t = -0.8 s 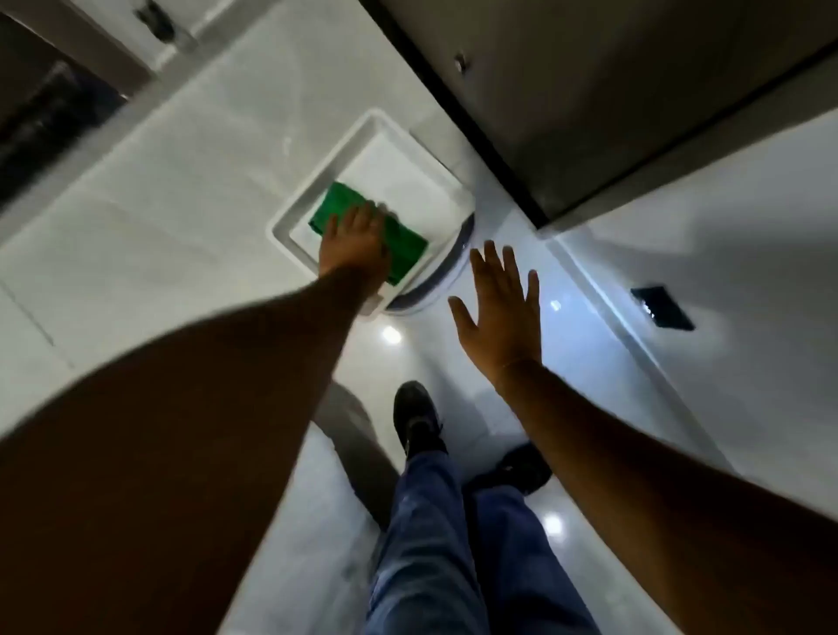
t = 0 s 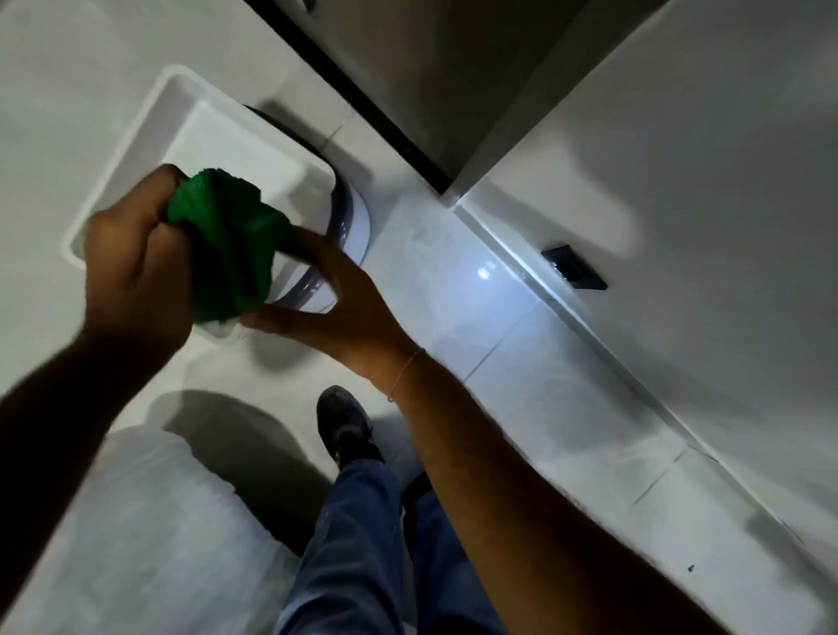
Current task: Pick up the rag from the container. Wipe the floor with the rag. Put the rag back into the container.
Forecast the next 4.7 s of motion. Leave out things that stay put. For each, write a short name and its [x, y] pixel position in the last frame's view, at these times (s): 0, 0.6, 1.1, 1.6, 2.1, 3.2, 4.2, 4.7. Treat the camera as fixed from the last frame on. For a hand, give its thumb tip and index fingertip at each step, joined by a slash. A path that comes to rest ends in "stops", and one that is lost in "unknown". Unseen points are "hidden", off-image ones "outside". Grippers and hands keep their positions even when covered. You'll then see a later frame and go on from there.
green rag: [228, 245] [485, 311] [455, 247] [500, 289] [477, 265] [486, 273] [645, 455] [551, 427]
left hand: [182, 229]/[209, 226] [481, 281]/[468, 280] [415, 324]/[419, 331] [414, 332]/[412, 343] [429, 327]/[425, 334] [424, 338]/[420, 345] [425, 352]/[421, 361] [506, 363]/[482, 357]
right hand: [263, 322]/[286, 246] [477, 306]/[480, 294] [466, 263]/[463, 241] [506, 307]/[506, 269] [479, 276]/[480, 241] [488, 278]/[486, 250] [644, 431]/[651, 434] [552, 410]/[543, 403]

